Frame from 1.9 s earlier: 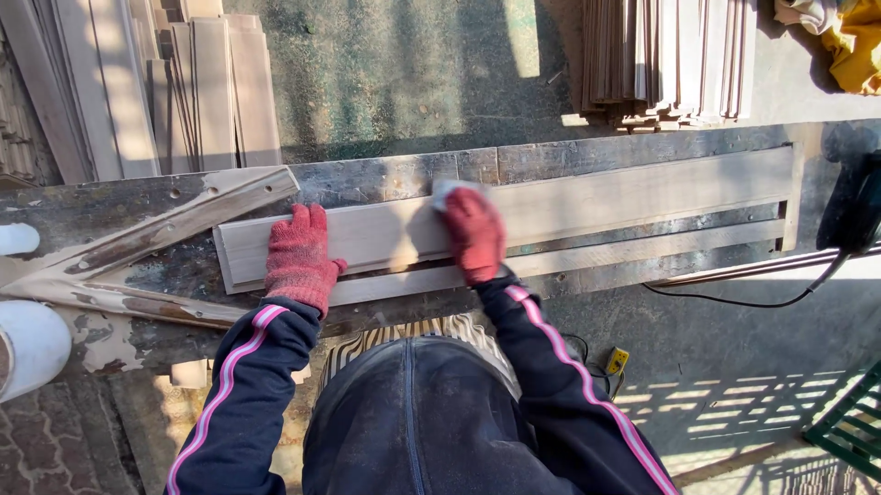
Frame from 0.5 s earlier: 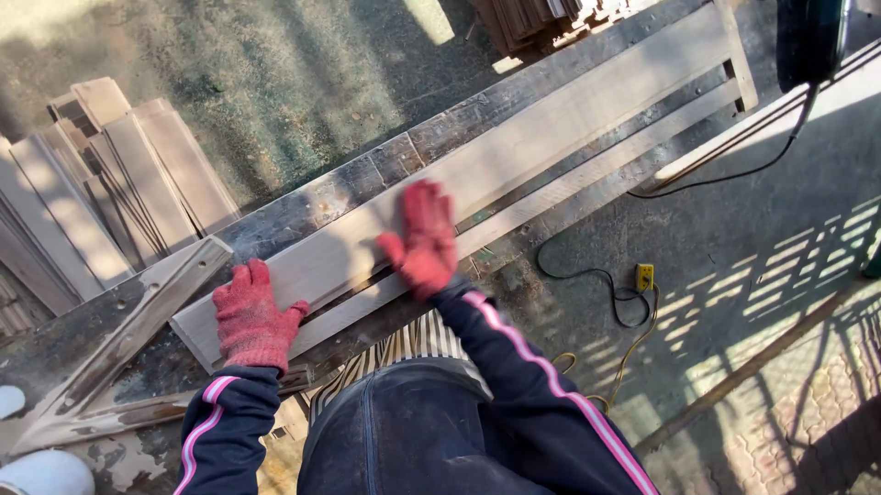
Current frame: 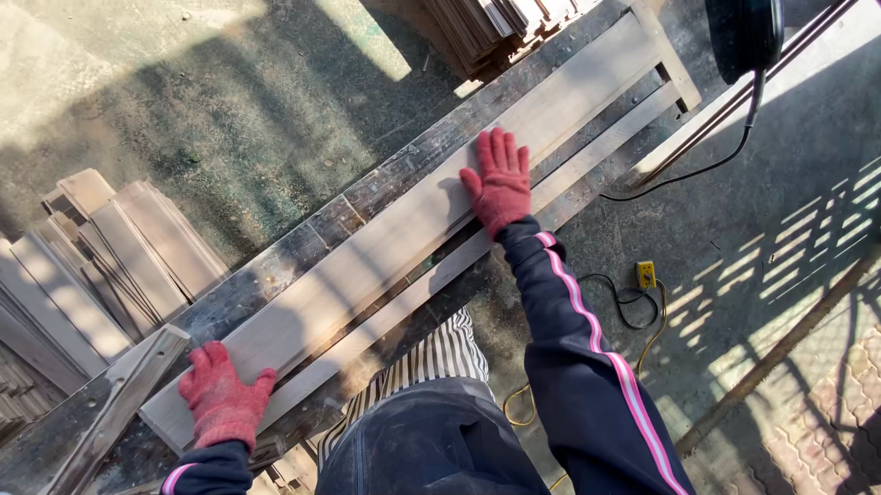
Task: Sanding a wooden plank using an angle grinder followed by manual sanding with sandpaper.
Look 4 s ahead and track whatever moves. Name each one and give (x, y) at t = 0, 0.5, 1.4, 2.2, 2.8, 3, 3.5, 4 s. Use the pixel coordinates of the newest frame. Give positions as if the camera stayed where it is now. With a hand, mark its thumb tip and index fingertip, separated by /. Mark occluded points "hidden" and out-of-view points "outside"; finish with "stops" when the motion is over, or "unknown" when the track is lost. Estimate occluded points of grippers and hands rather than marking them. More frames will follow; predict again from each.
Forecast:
small piece of sandpaper: hidden hidden hidden (549, 123) (587, 67) (615, 84) (601, 70) (654, 61)
wide wooden plank: (420, 223) (409, 244) (392, 274) (423, 247) (492, 178) (498, 160) (498, 165) (496, 168)
left hand: (271, 372)/(210, 347) (300, 356)/(196, 353) (284, 372)/(182, 389) (302, 304)/(242, 279) (487, 159)/(454, 135) (488, 152)/(458, 126) (485, 156)/(456, 128) (487, 164)/(457, 135)
right hand: (450, 176)/(472, 134) (501, 158)/(514, 119) (553, 100)/(582, 67) (504, 162)/(538, 124) (579, 87)/(586, 57) (609, 101)/(612, 74) (600, 87)/(601, 62) (642, 89)/(640, 62)

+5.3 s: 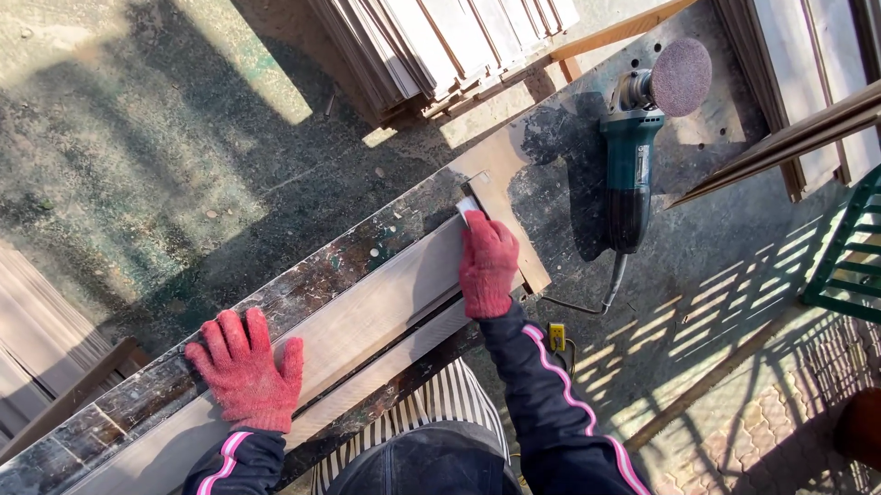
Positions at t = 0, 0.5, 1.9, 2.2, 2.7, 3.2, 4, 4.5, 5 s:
small piece of sandpaper: (469, 209) (475, 221) (306, 338) (390, 283) (174, 416) (97, 493) (142, 487) outside outside
wide wooden plank: (311, 351) (307, 354) (165, 475) (175, 443) (154, 439) (170, 425) (113, 491) (129, 479) outside
left hand: (297, 339)/(252, 311) (304, 339)/(258, 308) (274, 357)/(232, 341) (99, 494)/outside outside outside outside outside outside
right hand: (467, 236)/(468, 215) (477, 246)/(475, 223) (333, 350)/(313, 338) (385, 310)/(374, 290) (199, 433)/(169, 423) outside outside/(150, 491) outside outside

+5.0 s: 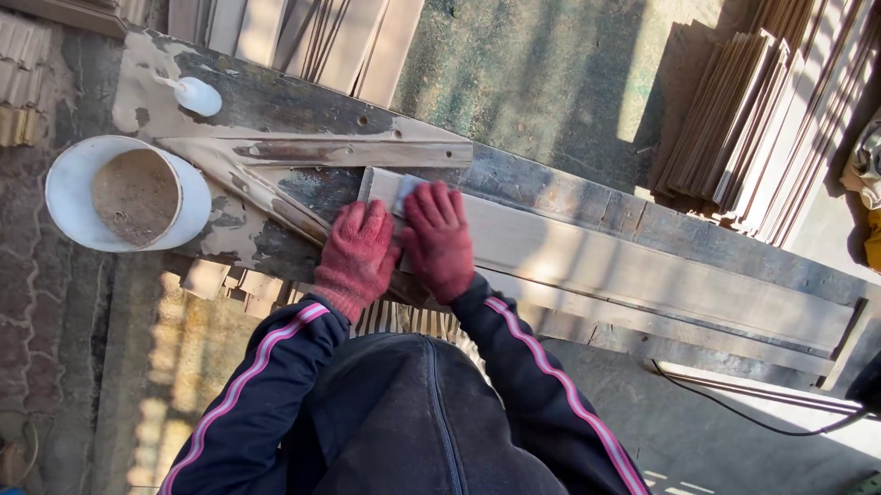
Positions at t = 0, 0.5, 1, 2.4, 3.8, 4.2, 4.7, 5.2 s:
small piece of sandpaper: (410, 194) (540, 219) (626, 257) (360, 192) (356, 190) (357, 222) (509, 210) (423, 191)
wide wooden plank: (592, 263) (594, 262) (588, 263) (604, 258) (581, 236) (601, 248) (635, 266) (635, 266)
left hand: (399, 244)/(392, 214) (389, 238)/(389, 219) (393, 238)/(391, 218) (479, 284)/(458, 253) (486, 280)/(463, 242) (490, 279)/(470, 242) (412, 248)/(372, 211) (391, 244)/(378, 213)
right hand: (409, 234)/(414, 202) (512, 243)/(533, 218) (594, 254)/(616, 243) (367, 223)/(357, 213) (367, 196)/(365, 205) (353, 233)/(357, 218) (507, 229)/(507, 209) (410, 230)/(417, 198)

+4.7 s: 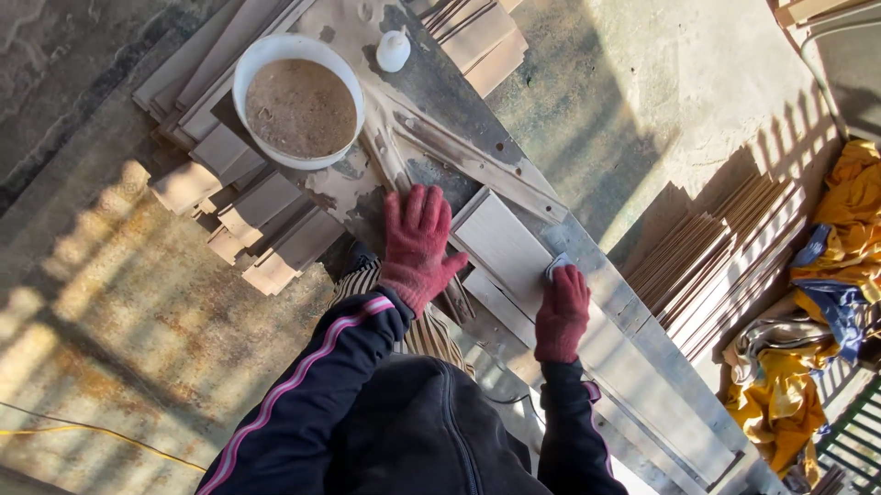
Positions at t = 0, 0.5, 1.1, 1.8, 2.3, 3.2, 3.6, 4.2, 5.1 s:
small piece of sandpaper: (557, 268) (506, 219) (575, 263) (617, 331) (571, 290) (562, 271) (545, 280) (511, 257) (548, 302)
left hand: (467, 262)/(451, 212) (453, 250)/(450, 216) (462, 243)/(455, 212) (459, 248)/(460, 207) stops
right hand: (548, 283)/(557, 267) (479, 246)/(496, 222) (547, 277)/(572, 266) (583, 330)/(607, 326) (554, 297)/(562, 291) (548, 286)/(558, 273) (527, 284)/(529, 279) (509, 287)/(509, 267) (530, 317)/(531, 304)

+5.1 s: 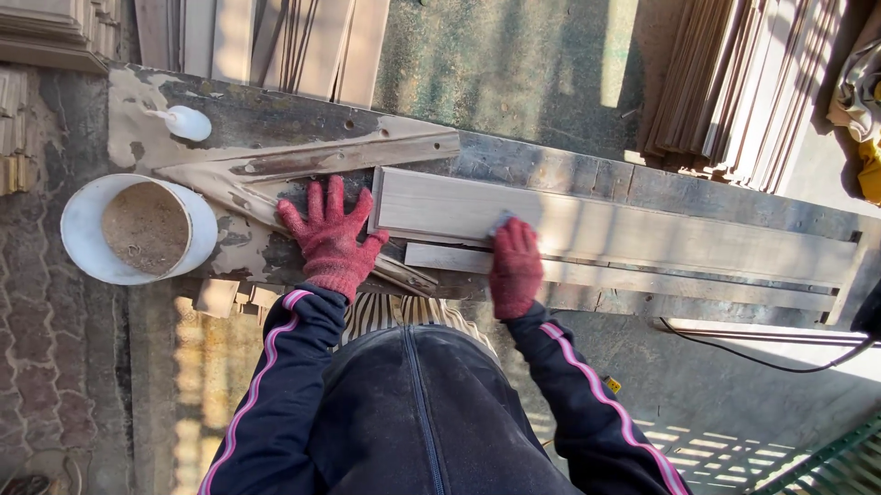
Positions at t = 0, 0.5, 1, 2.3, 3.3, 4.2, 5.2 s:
small piece of sandpaper: (505, 223) (517, 234) (489, 226) (541, 210) (627, 233) (411, 178) (472, 192)
right hand: (497, 247)/(489, 236) (512, 249)/(503, 239) (478, 242)/(469, 233) (529, 240)/(521, 223) (591, 231)/(596, 229) (390, 218)/(409, 180) (436, 225)/(463, 195)

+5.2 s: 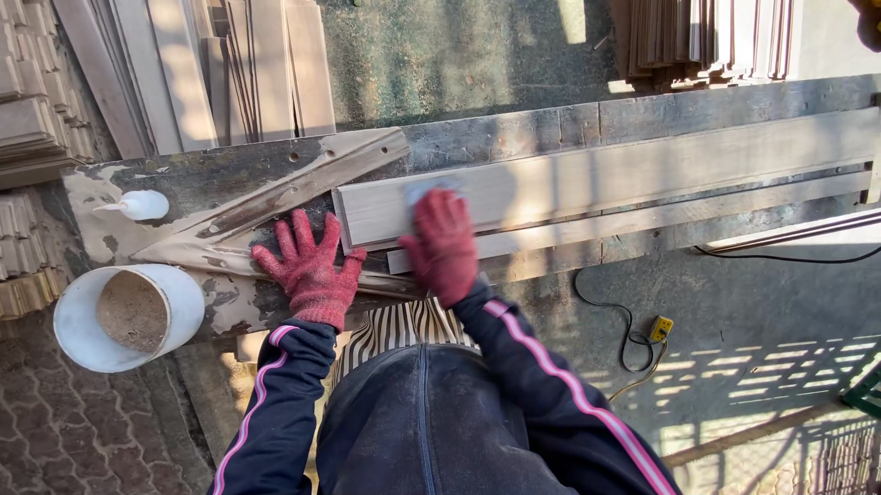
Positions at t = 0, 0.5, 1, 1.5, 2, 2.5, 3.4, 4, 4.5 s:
small piece of sandpaper: (431, 194) (499, 192) (533, 198) (644, 164) (453, 195) (439, 206) (495, 193) (458, 200) (615, 173)
right hand: (406, 237)/(423, 199) (467, 227)/(489, 202) (487, 229)/(514, 204) (620, 181)/(635, 170) (459, 208)/(457, 192) (450, 217)/(446, 200) (484, 211)/(486, 207) (451, 217)/(453, 213) (588, 179)/(597, 183)

